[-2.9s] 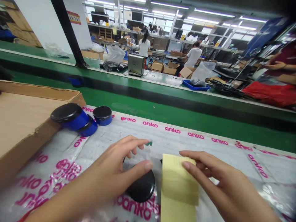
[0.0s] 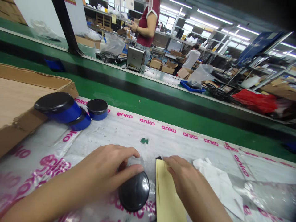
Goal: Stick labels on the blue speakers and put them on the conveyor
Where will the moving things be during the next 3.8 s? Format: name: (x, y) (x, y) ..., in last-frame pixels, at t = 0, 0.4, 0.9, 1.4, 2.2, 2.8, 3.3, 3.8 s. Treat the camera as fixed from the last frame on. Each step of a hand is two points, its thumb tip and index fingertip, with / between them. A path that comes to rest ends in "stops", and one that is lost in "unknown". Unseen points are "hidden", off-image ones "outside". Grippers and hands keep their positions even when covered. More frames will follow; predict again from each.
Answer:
small clear label: hidden hidden hidden hidden (167, 162) (195, 145) (182, 163) (163, 191)
left hand: (143, 163)/(141, 159) (140, 164)/(140, 162) (150, 155)/(149, 155) (171, 162)/(164, 160) (170, 162)/(163, 162) (192, 142)/(182, 140) unknown
right hand: (174, 167)/(161, 169) (175, 174)/(164, 178) (179, 170)/(164, 157) (176, 164)/(173, 167) (166, 156)/(167, 161) (195, 151)/(188, 153) unknown

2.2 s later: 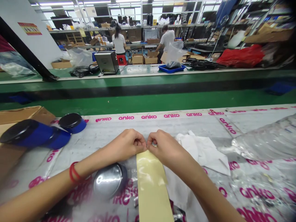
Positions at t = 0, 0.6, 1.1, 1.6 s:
small clear label: (148, 149) (150, 125) (134, 146) (111, 176)
left hand: (149, 148)/(144, 151) (117, 124)/(129, 125) unknown
right hand: (146, 143)/(149, 148) (149, 130)/(146, 134) unknown

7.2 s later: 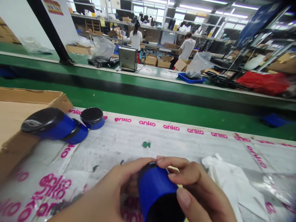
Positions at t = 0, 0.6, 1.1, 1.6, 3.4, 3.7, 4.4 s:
blue speaker with black base: (158, 194) hidden (158, 198) hidden (126, 88) stops
blue speaker with black base: (93, 118) (93, 118) (93, 118) (93, 118) (149, 172) (143, 160) (158, 172)
left hand: outside/(165, 166) (146, 211)/(160, 158) outside/(167, 172) (149, 212)/(162, 177) (147, 213)/(151, 152) (145, 182)/(146, 159) (132, 203)/(132, 146)

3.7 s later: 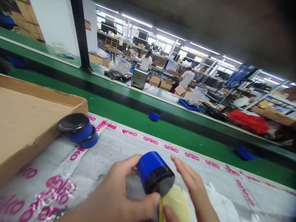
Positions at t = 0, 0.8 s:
blue speaker with black base: (155, 175) (165, 189)
left hand: (157, 195)/(157, 174) (150, 211)/(144, 160)
right hand: (176, 189)/(178, 160) (170, 180)/(169, 170)

